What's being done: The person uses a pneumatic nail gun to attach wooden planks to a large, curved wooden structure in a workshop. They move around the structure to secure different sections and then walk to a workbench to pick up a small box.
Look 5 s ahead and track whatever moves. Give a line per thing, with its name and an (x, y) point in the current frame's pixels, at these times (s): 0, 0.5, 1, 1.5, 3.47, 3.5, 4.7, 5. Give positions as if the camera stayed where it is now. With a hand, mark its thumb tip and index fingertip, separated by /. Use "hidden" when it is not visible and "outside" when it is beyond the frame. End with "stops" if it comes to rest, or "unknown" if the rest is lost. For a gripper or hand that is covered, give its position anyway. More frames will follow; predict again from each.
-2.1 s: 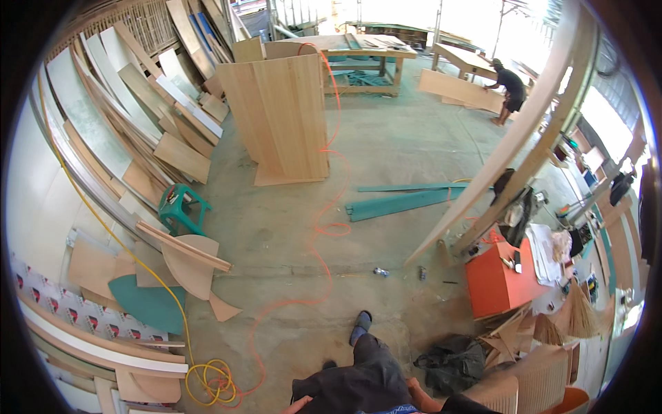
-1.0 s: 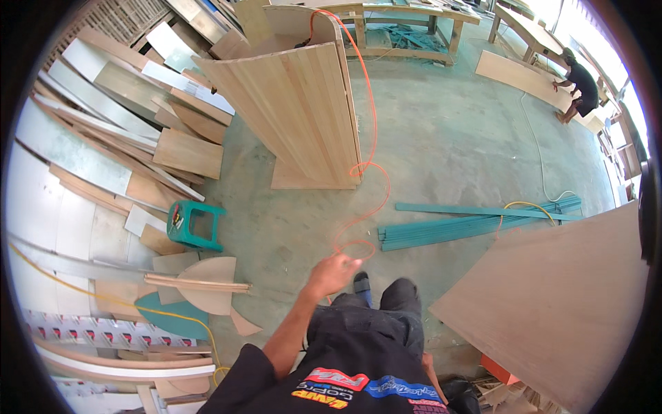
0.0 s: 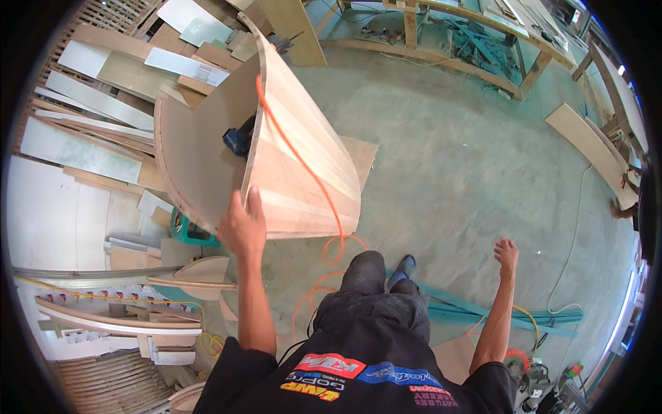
blue pneumatic nail gun: (240, 139) (240, 139) (240, 139) (255, 137) (324, 50) (322, 53) (302, 52) (303, 52)
left hand: (257, 189)/(243, 195) (257, 212)/(241, 218) (263, 211)/(246, 210) (370, 251)/(369, 250) (342, 78)/(328, 85) (339, 79)/(326, 86) (305, 79)/(297, 88) (305, 78)/(298, 87)
right hand: (502, 240)/(498, 240) (368, 55)/(362, 62) (245, 112)/(243, 104) (261, 135)/(258, 130) (326, 50)/(324, 53) (325, 53)/(324, 55) (307, 55)/(307, 57) (307, 54)/(306, 57)

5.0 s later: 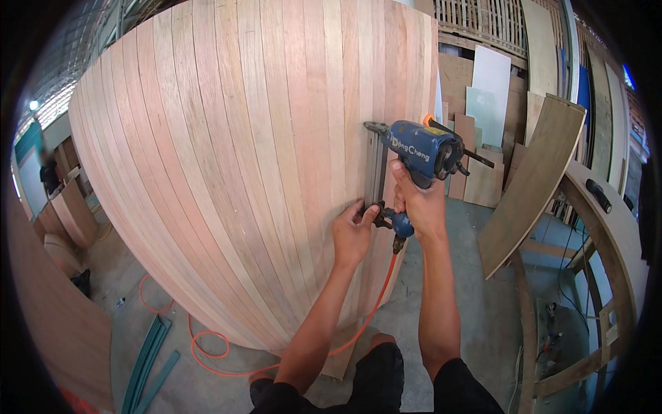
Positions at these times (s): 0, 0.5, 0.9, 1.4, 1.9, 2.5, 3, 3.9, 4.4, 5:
blue pneumatic nail gun: (410, 162) (401, 162) (405, 163) (390, 164) (379, 164) (360, 169) (351, 167) (346, 168) (336, 170) (335, 174)
left hand: (374, 206)/(360, 203) (369, 206)/(356, 202) (369, 208)/(355, 204) (356, 211)/(344, 207) (345, 214)/(337, 211) (333, 219)/(320, 215) (324, 220)/(315, 216) (322, 221)/(315, 217) (312, 223)/(306, 219) (312, 225)/(306, 220)
right hand: (392, 161)/(395, 169) (384, 164)/(387, 171) (386, 163)/(391, 176) (369, 168)/(377, 180) (357, 170)/(366, 180) (339, 175)/(351, 184) (327, 175)/(336, 185) (324, 177)/(330, 188) (311, 179)/(316, 190) (304, 183)/(316, 192)

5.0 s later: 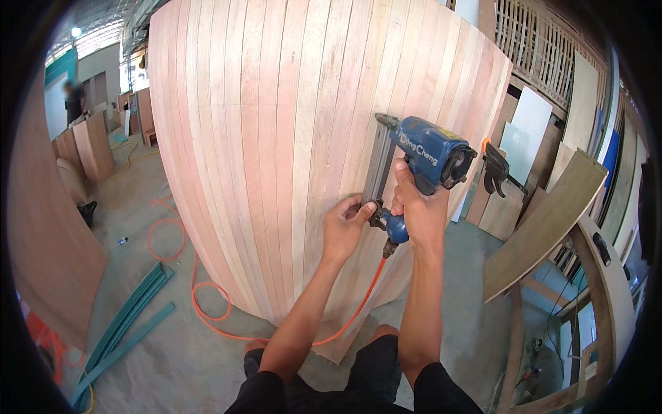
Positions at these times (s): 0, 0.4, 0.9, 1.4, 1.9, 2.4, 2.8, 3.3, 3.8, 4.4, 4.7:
blue pneumatic nail gun: (417, 161) (407, 160) (394, 157) (391, 154) (383, 152) (385, 152) (373, 150) (370, 152) (298, 208) (341, 169) (358, 155)
left hand: (371, 203)/(363, 198) (365, 202)/(357, 198) (354, 202)/(347, 198) (346, 202)/(338, 198) (333, 206)/(331, 198) (332, 207)/(332, 198) (325, 206)/(326, 195) (320, 206)/(322, 196) (277, 232)/(278, 219) (281, 219)/(271, 203) (295, 223)/(279, 205)
right hand: (397, 160)/(400, 171) (388, 159)/(391, 174) (374, 157)/(375, 171) (366, 154)/(370, 170) (355, 154)/(361, 167) (354, 151)/(361, 169) (341, 150)/(346, 162) (336, 154)/(343, 170) (281, 221)/(290, 216) (317, 173)/(315, 170) (335, 163)/(330, 162)

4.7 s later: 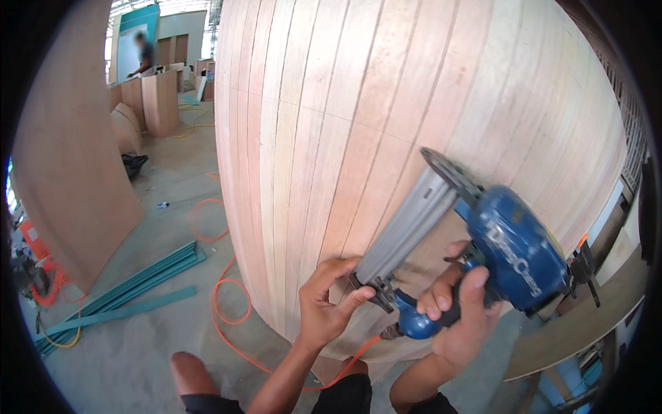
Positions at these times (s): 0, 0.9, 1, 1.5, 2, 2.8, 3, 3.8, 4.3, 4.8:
blue pneumatic nail gun: (486, 243) (488, 271) (489, 273) (480, 277) (475, 273) (467, 270) (470, 271) (463, 261) (446, 254) (428, 242)
left hand: (371, 291)/(357, 261) (395, 294)/(398, 275) (394, 295)/(398, 274) (388, 292)/(394, 276) (391, 288)/(396, 273) (380, 286)/(386, 271) (379, 286)/(385, 270) (369, 280)/(377, 265) (357, 275)/(367, 260) (345, 267)/(357, 254)
right hand: (474, 265)/(455, 248) (441, 247)/(440, 261) (444, 249)/(441, 262) (436, 251)/(434, 264) (431, 249)/(435, 256) (417, 242)/(422, 251) (416, 241)/(421, 254) (395, 229)/(409, 238) (374, 225)/(387, 237) (347, 206)/(358, 225)

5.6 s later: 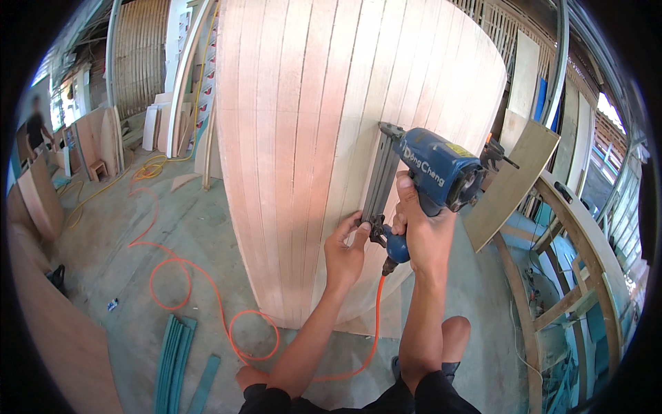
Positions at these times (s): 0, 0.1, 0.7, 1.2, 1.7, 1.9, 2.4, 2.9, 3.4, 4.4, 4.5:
blue pneumatic nail gun: (421, 178) (418, 179) (403, 176) (404, 175) (389, 174) (392, 172) (397, 172) (391, 174) (372, 173) (388, 168) (388, 167)
left hand: (367, 224)/(360, 212) (363, 224)/(358, 213) (350, 225)/(346, 213) (347, 224)/(343, 212) (330, 223)/(328, 211) (332, 223)/(331, 210) (335, 225)/(332, 212) (334, 222)/(333, 211) (320, 224)/(321, 211) (315, 223)/(313, 210) (315, 223)/(313, 210)
right hand: (401, 178)/(402, 180) (396, 179)/(398, 181) (377, 180)/(381, 177) (373, 175)/(377, 179) (347, 173)/(353, 178) (351, 171)/(357, 179) (358, 171)/(360, 180) (352, 173)/(360, 186) (327, 177)/(338, 183) unknown

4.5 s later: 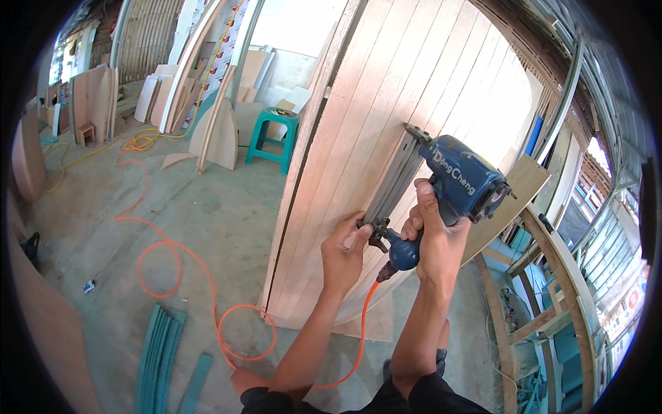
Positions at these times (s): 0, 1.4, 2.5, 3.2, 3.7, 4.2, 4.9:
blue pneumatic nail gun: (445, 186) (420, 175) (431, 258) (363, 336) (391, 350) (490, 362) outside
left hand: (369, 227)/(365, 213) (344, 220)/(343, 206) (341, 290)/(337, 271) (225, 413)/(209, 404) outside outside (91, 285)/(93, 288)

